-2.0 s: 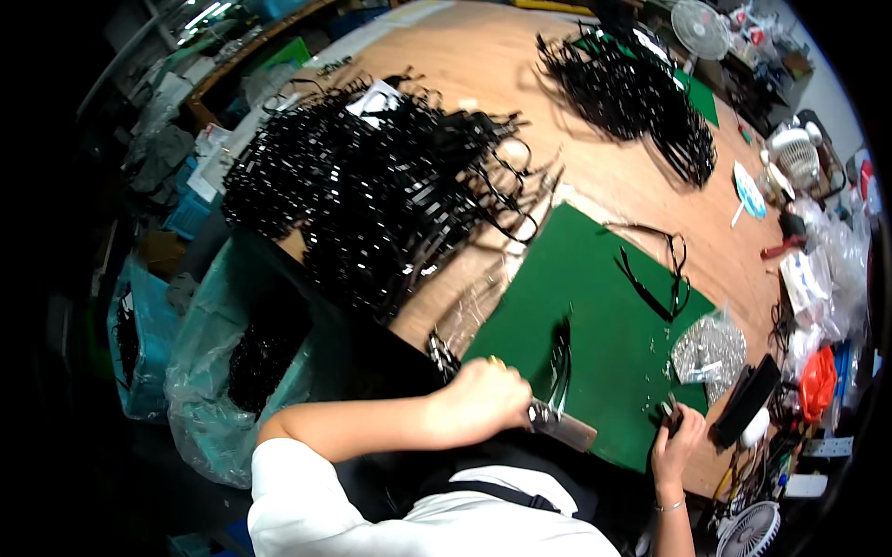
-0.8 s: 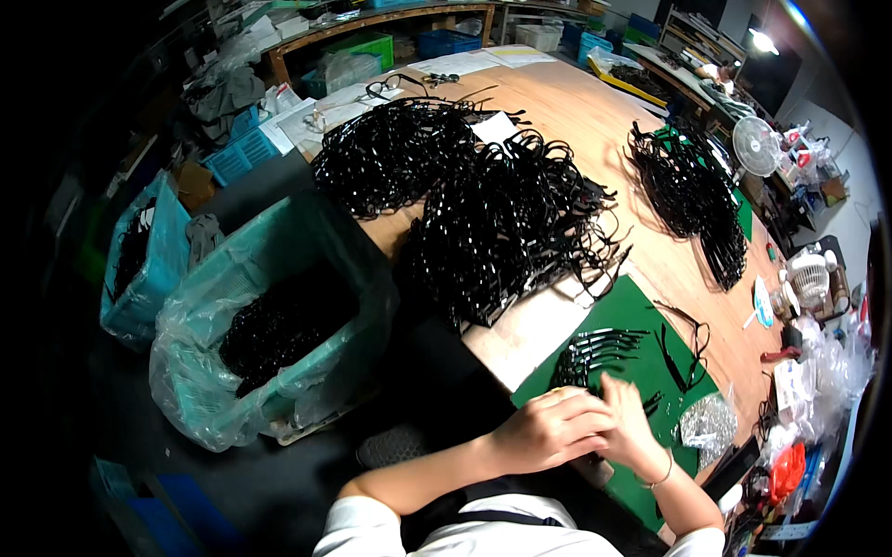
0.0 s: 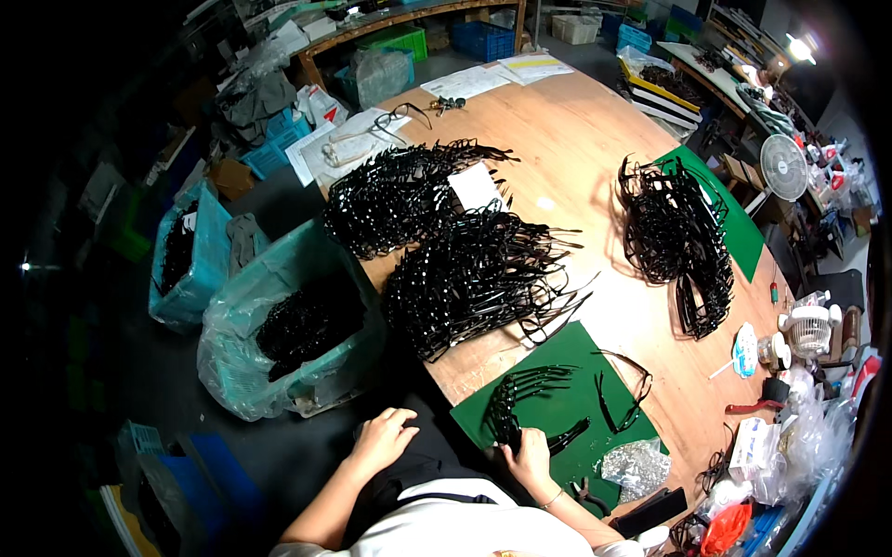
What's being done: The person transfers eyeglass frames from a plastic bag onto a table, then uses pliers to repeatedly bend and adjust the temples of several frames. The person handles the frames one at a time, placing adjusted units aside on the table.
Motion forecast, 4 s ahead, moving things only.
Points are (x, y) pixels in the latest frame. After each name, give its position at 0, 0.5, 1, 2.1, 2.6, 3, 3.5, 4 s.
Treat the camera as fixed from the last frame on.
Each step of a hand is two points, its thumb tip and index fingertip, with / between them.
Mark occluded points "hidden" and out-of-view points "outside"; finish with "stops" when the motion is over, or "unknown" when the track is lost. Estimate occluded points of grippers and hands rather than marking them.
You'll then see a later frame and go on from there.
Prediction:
small stack of black eyeglass frames: (524, 404) (541, 434) (567, 211) hidden hidden hidden hidden hidden
bundle of black eyeglass frames: (474, 281) (474, 281) (484, 280) (402, 249) (254, 303) (265, 321) (274, 322) (290, 297)
left hand: (415, 429)/(412, 417) (393, 347)/(381, 332) (431, 341)/(417, 319) (377, 282)/(362, 258) (266, 337)/(252, 332) (262, 331)/(247, 336) (270, 335)/(247, 342) (377, 348)/(374, 337)
right hand: (506, 447)/(521, 425) (549, 467)/(554, 454) (548, 222)/(570, 230) (422, 303)/(440, 279) (283, 332)/(292, 313) (273, 321)/(287, 322) (306, 340)/(318, 334) (358, 314)/(366, 312)

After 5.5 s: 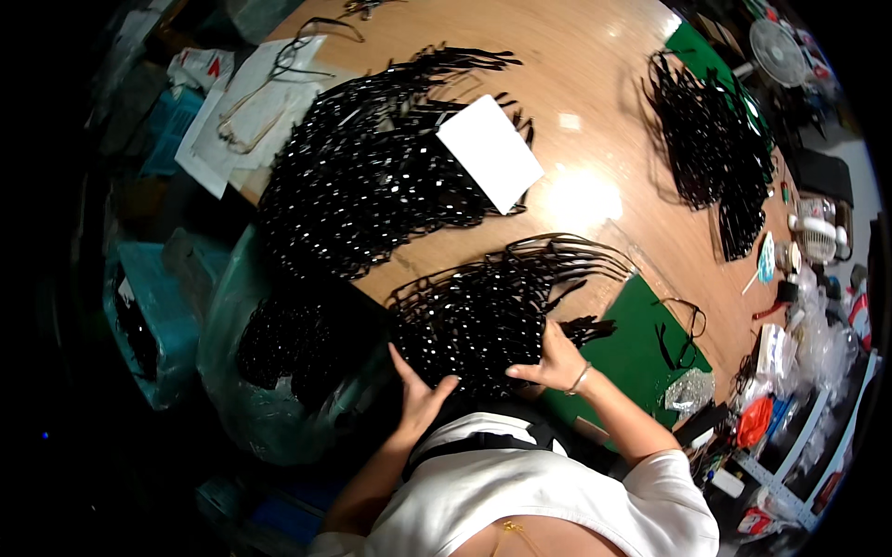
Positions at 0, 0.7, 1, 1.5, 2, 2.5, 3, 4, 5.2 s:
bundle of black eyeglass frames: (481, 317) (384, 348) (311, 376) (306, 321) (306, 317) (308, 320) (287, 334) stops
white paper slip: (489, 152) (489, 152) (489, 152) hidden hidden hidden hidden (496, 146) (568, 244)
left hand: (452, 377)/(394, 342) (356, 363)/(324, 334) (290, 408)/(283, 387) (293, 321)/(293, 313) (279, 309)/(268, 318) (277, 331)/(259, 349) (327, 336)/(314, 328) (363, 346)/(352, 319) (486, 241)/(461, 230)
right hand: (509, 374)/(528, 302) (407, 402)/(431, 364) (336, 418)/(334, 367) (322, 364)/(330, 316) (330, 315)/(337, 291) (343, 310)/(349, 299) (349, 371)/(355, 358) (508, 209)/(510, 183) (450, 228)/(462, 201)

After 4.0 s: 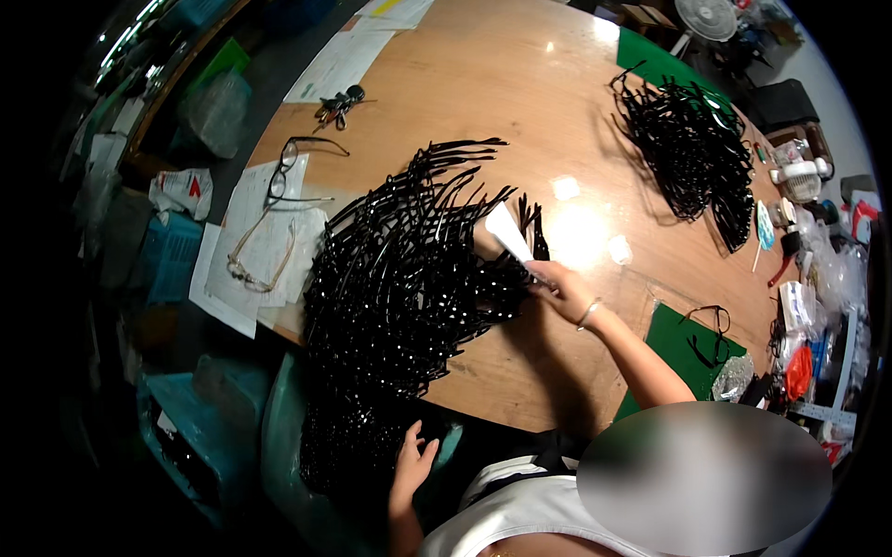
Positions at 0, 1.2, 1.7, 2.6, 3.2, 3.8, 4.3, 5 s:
bundle of black eyeglass frames: (411, 299) (412, 308) (434, 309) (422, 322) (423, 324) (414, 372) (394, 484) (381, 469)
white paper slip: (510, 237) (595, 304) stops
left hand: (434, 442)/(417, 421) (525, 325)/(496, 317) (542, 339)/(506, 326) (506, 386)/(466, 354) (402, 376)/(333, 356) (385, 412)/(366, 385) (357, 493)/(359, 474) (356, 498)/(371, 498)
right hand: (535, 289)/(530, 265) (492, 325)/(492, 294) (516, 312)/(492, 305) (496, 312)/(474, 290) (510, 318)/(478, 296) unknown

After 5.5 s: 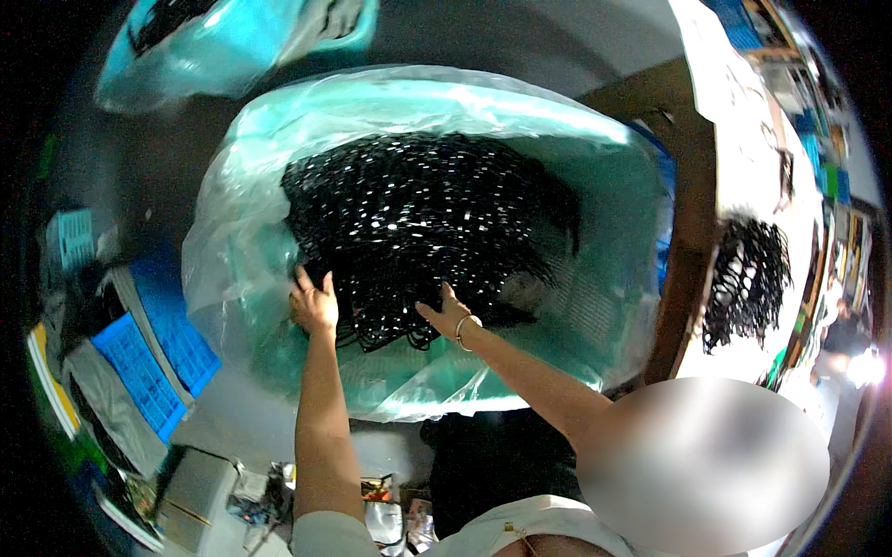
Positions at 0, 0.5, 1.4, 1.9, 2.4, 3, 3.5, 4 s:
bundle of black eyeglass frames: (397, 272) (422, 211) stops
bundle of black eyeglass frames: (746, 281) (746, 281) (751, 277) (744, 273) (733, 265) (568, 349) (497, 302) (487, 300)
white paper slip: (700, 422) (700, 422) (751, 365) (748, 291) (752, 299) (617, 370) (531, 338) (508, 341)
left hand: (329, 276)/(297, 268) (503, 270)/(479, 256) (724, 290)/(674, 249) (739, 276)/(704, 243) (713, 269)/(669, 208) (516, 358)/(480, 299) (472, 315)/(429, 273) (457, 320)/(427, 289)
right hand: (414, 309)/(446, 286) (585, 373)/(573, 362) (754, 366)/(744, 359) (753, 276)/(741, 267) (743, 281)/(735, 267) (601, 364)/(588, 356) (523, 315)/(524, 307) (497, 316)/(498, 321)

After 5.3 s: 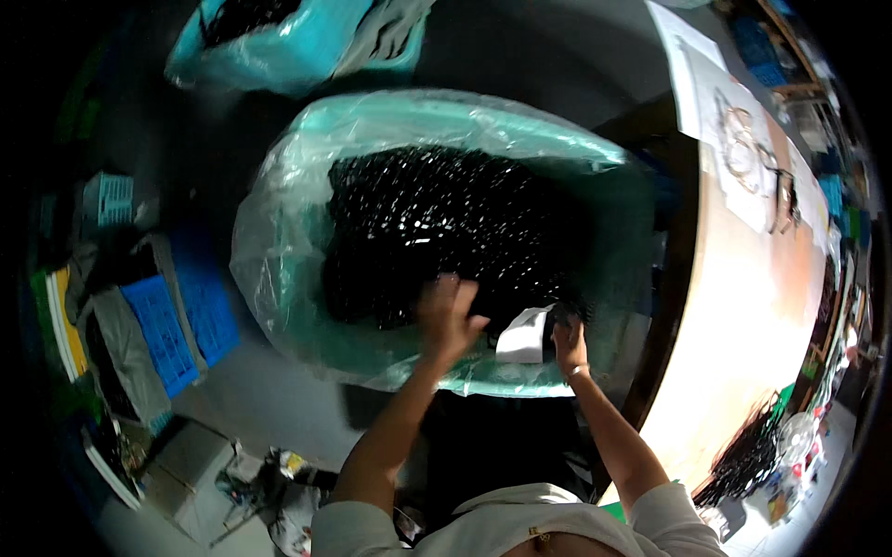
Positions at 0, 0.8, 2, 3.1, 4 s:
white paper slip: (524, 336) (548, 348) stops
tangled pile of black eyeglass frames: (746, 453) (746, 453) (729, 461) (714, 467) (681, 475)
single black eyeglass frame: hidden (647, 522) (647, 522) (647, 522) (626, 536)
left hand: (479, 318)/(466, 285) (496, 273)/(485, 251) (758, 479)/(777, 474) (725, 482)/(725, 483) (690, 501)/(701, 503)
right hand: (555, 328)/(568, 316) (583, 443)/(584, 433) (704, 496)/(691, 491) (684, 508)/(665, 516) (629, 533)/(632, 532)

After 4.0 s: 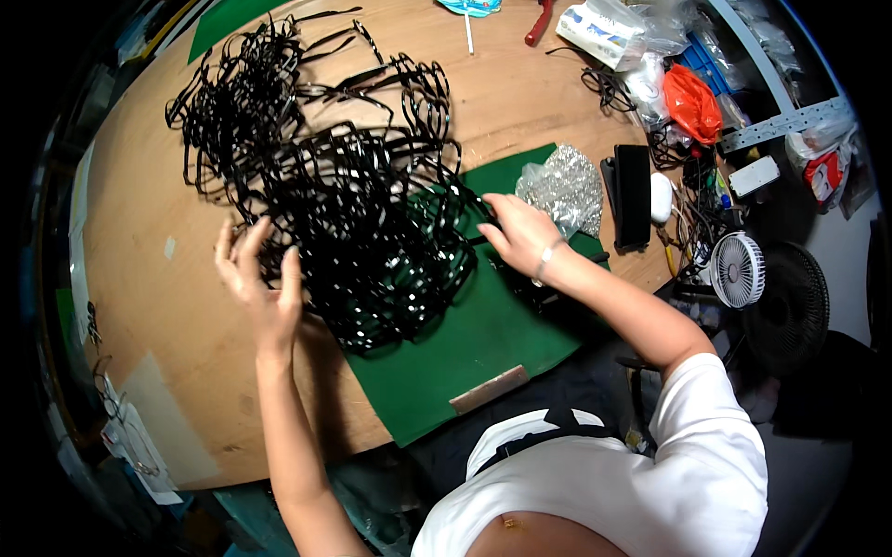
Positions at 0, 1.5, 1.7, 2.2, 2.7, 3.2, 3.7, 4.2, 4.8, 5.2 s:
black-handled pliers: (571, 283) (571, 283) (571, 283) (563, 273) (567, 312) (509, 253) (531, 298) (535, 274) (509, 301) (525, 378)
single black eyeglass frame: (491, 237) (489, 368) (489, 368) (493, 346) (463, 458) (343, 337) (421, 418) (481, 403) (466, 398) (453, 416)
left hand: (288, 254)/(268, 226) (408, 316)/(400, 304) (400, 330)/(393, 320) (465, 378)/(467, 360) (431, 493)/(417, 473) (388, 311)/(359, 312) (462, 416)/(414, 411) (523, 433)/(454, 408) (516, 413)/(451, 401) (515, 407)/(443, 411)
right hand: (487, 223)/(491, 200) (471, 375)/(455, 358) (549, 342)/(545, 327) (567, 293)/(584, 278) (560, 329)/(554, 308) (527, 270)/(522, 250) (547, 313)/(535, 282) (542, 302)/(543, 289) (529, 311)/(527, 298) (515, 407)/(514, 395)

